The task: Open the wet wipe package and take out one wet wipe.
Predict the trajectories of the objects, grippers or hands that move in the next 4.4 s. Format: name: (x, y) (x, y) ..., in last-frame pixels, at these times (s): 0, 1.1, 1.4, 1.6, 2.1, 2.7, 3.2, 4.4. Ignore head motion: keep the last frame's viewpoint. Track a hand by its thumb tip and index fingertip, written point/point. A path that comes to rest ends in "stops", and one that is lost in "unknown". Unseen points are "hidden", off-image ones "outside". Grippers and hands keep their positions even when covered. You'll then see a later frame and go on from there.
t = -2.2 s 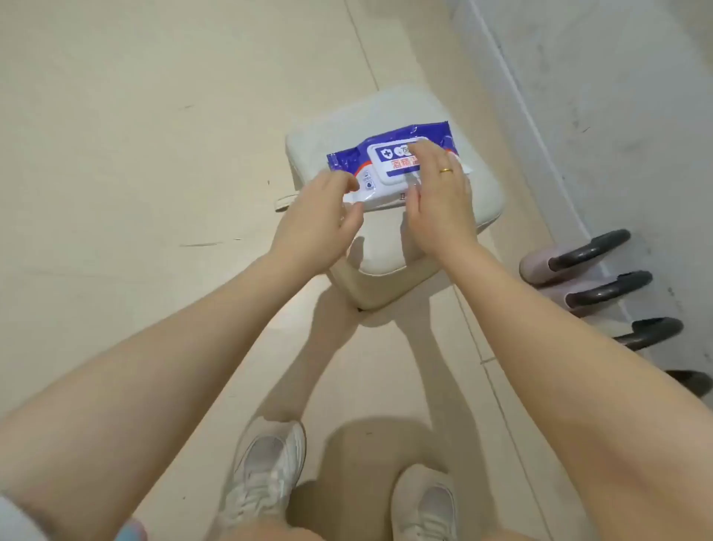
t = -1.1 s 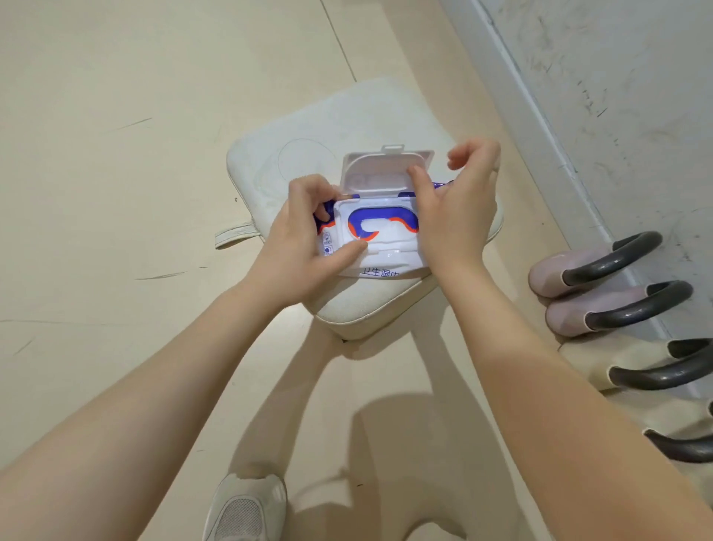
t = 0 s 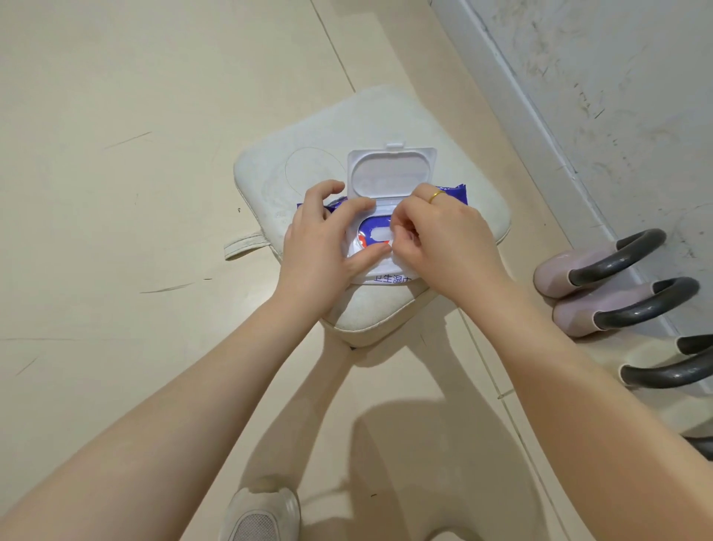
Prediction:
white wet wipe: hidden hidden hidden hidden hidden (380, 234) (418, 207) (417, 268)
left hand: (390, 245)/(372, 209) (384, 244)/(375, 230) (382, 246)/(364, 219) (386, 245)/(374, 223) (385, 242)/(380, 224) (384, 242)/(378, 224) (382, 242)/(383, 225) (370, 216)/(382, 195)
right hand: (401, 221)/(404, 226) (399, 225)/(396, 231) (390, 217)/(389, 219) (409, 217)/(399, 215) (398, 227)/(395, 226) (389, 224)/(392, 233) (459, 192)/(447, 202) (415, 235)/(414, 242)

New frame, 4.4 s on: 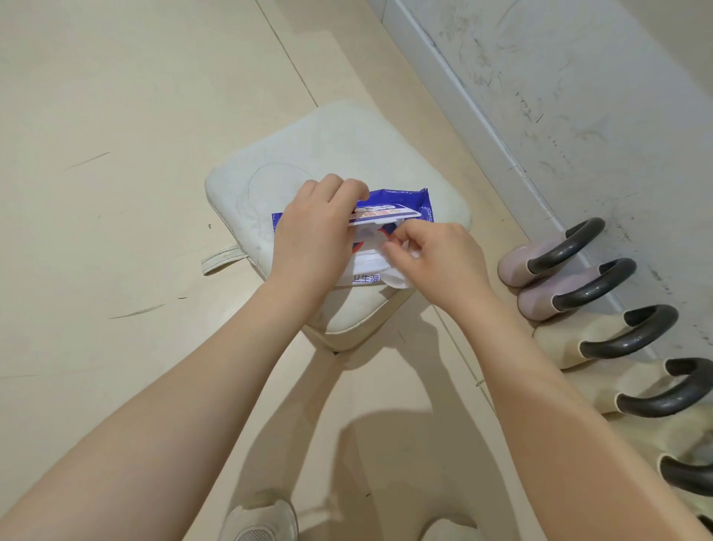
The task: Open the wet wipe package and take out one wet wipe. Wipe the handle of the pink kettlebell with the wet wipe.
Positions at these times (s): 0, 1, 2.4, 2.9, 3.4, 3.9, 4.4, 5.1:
white wet wipe: (392, 268) (491, 261) (567, 259) (563, 247) (553, 248) (570, 245) (555, 243) (571, 233)
left hand: (344, 223)/(353, 202) (500, 249)/(484, 225) (562, 233)/(569, 243) (566, 224)/(567, 244) (550, 218)/(557, 233) (541, 216)/(546, 230) (536, 214)/(538, 225) (559, 233)/(565, 231)
right hand: (387, 237)/(387, 244) (478, 249)/(479, 228) (575, 267)/(574, 254) (578, 234)/(566, 244) (565, 238)/(565, 241) (548, 250)/(585, 242) (545, 273)/(536, 267) (575, 230)/(569, 223)

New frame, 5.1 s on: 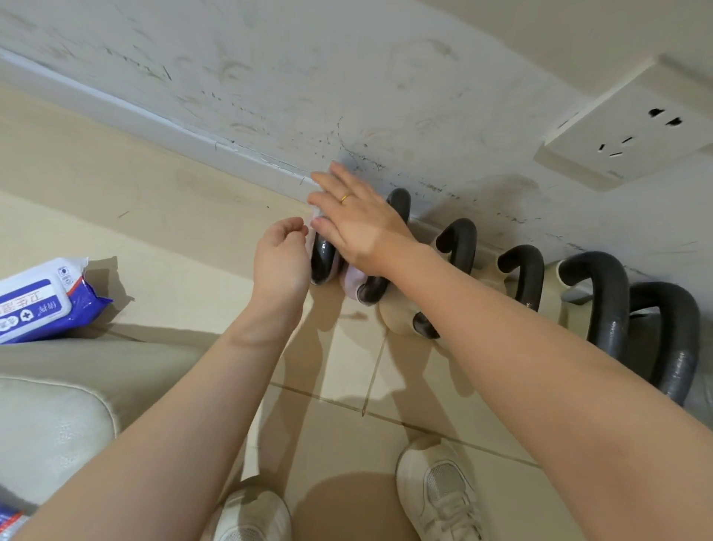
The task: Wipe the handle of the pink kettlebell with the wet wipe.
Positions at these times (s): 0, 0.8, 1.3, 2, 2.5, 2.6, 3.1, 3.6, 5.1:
white wet wipe: (317, 214) (313, 209) (310, 205) (347, 203) (342, 192) (341, 189) (335, 177) (326, 244) (330, 259)
pink kettlebell with black handle: (326, 254) (320, 247) (308, 256) (321, 246) (318, 257) (316, 262) (322, 245) (332, 223) (332, 223)
left hand: (300, 232)/(309, 217) (325, 279)/(320, 268) (302, 310)/(303, 298) (317, 306)/(315, 293) (329, 292)/(323, 281) (325, 291)/(320, 282) (331, 261)/(324, 259) (240, 215)/(256, 212) (300, 243)/(301, 226)
right hand: (314, 215)/(310, 197) (332, 212)/(317, 212) (338, 217)/(300, 206) (346, 169)/(329, 199) (303, 204)/(316, 237) (291, 226)/(313, 241) (307, 219)/(316, 224) (314, 293)/(309, 288) (305, 269)/(331, 236)

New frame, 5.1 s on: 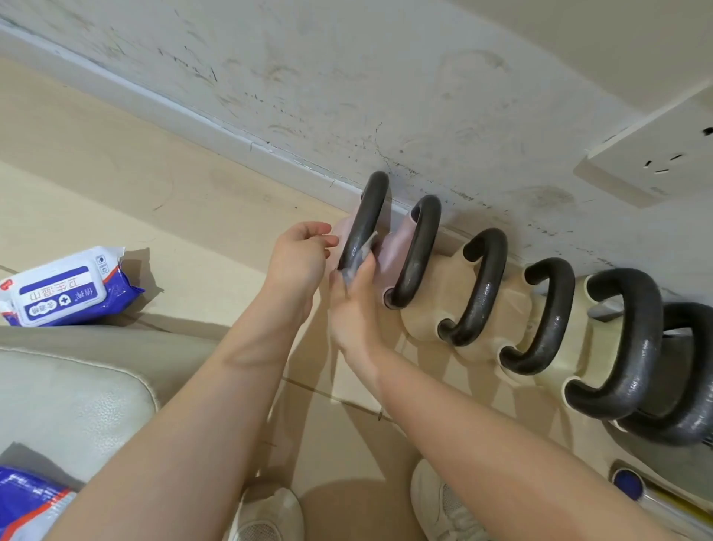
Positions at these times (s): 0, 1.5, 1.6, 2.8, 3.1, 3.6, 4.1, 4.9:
white wet wipe: (359, 261) (371, 202) (358, 227) (428, 229) (429, 236) (424, 232) (407, 228) (407, 267)
left hand: (331, 243)/(333, 227) (310, 241)/(325, 233) (325, 240)/(343, 244) (402, 240)/(423, 273) (389, 234)/(420, 265) (382, 223)/(399, 250) (362, 233)/(389, 250) (416, 249)/(418, 254)
right hand: (334, 269)/(360, 238) (339, 243)/(361, 199) (341, 263)/(361, 214) (438, 227)/(421, 227) (426, 242)/(418, 233) (417, 247)/(423, 223) (396, 267)/(405, 270) (391, 325)/(383, 287)

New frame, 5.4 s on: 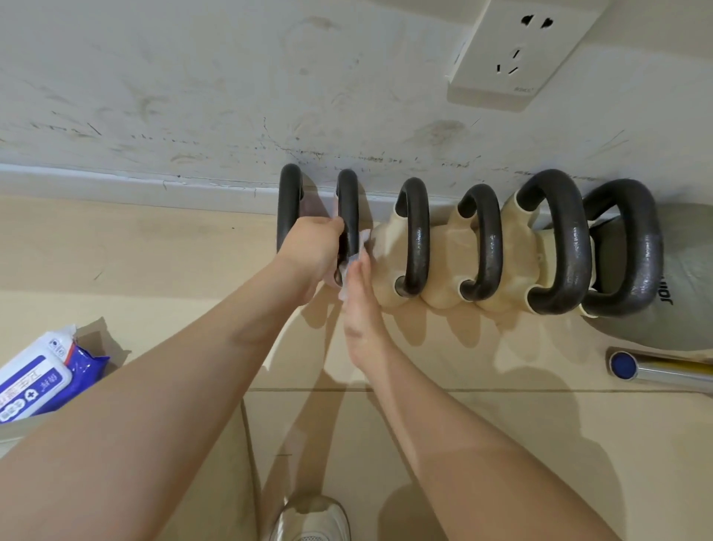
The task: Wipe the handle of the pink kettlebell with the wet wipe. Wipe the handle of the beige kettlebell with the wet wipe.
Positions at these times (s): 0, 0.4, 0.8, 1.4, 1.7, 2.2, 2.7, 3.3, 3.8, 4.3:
white wet wipe: (352, 265) (346, 190) (349, 201) (354, 217) (411, 226) (432, 234) (421, 244) (416, 223) (420, 279) (416, 190)
pink kettlebell with black handle: (346, 225) (343, 230) (340, 243) (346, 240) (357, 229) (368, 217) stops
left hand: (338, 229)/(346, 243) (342, 240)/(354, 239) (351, 282)/(339, 279) (353, 271)/(347, 267) (355, 245)/(352, 249) (400, 252)/(419, 238) (404, 256)/(429, 258) (380, 225)/(391, 210) (413, 227)/(417, 223) (376, 222)/(393, 240)
right hand: (351, 254)/(353, 233) (335, 202)/(329, 189) (313, 178)/(336, 219) (341, 219)/(338, 216) (416, 219)/(397, 227) (442, 221)/(421, 218) (414, 217)/(402, 231) (407, 230)/(402, 226) (399, 277)/(406, 256) (390, 232)/(392, 223)

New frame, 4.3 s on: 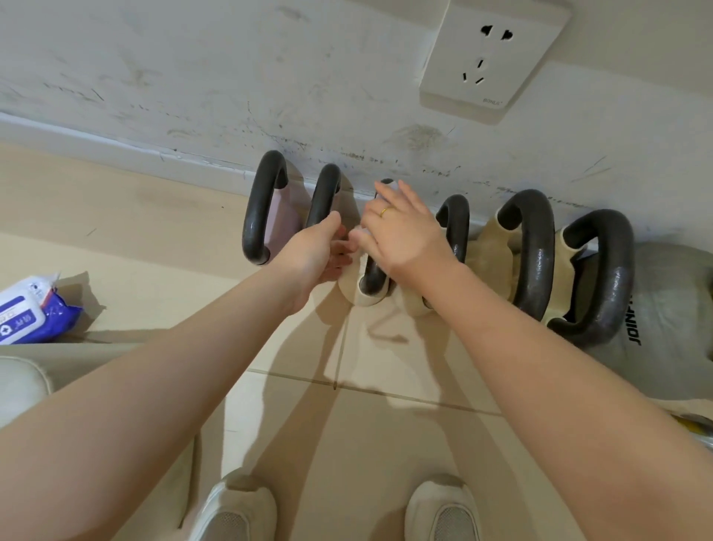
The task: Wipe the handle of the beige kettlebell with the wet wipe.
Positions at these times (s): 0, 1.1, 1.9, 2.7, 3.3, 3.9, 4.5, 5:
white wet wipe: (387, 190) (381, 198) (371, 228) (380, 198) (383, 225) (373, 264) (371, 292) (395, 236)
beige kettlebell with black handle: (369, 254) (369, 254) (375, 255) (369, 245) (375, 244) stops
left hand: (340, 215)/(355, 235) (338, 249)/(350, 241) (388, 264)/(384, 268) (375, 272)/(366, 285) (385, 261)/(372, 274) (361, 254)/(372, 258) (348, 225)/(368, 255) (359, 228)/(376, 250)
right hand: (352, 226)/(363, 220) (364, 236)/(370, 234) (359, 205)/(361, 232) (390, 173)/(366, 180) (389, 189)/(381, 200) (372, 263)/(361, 262) (352, 291)/(361, 273) (393, 233)/(377, 211)

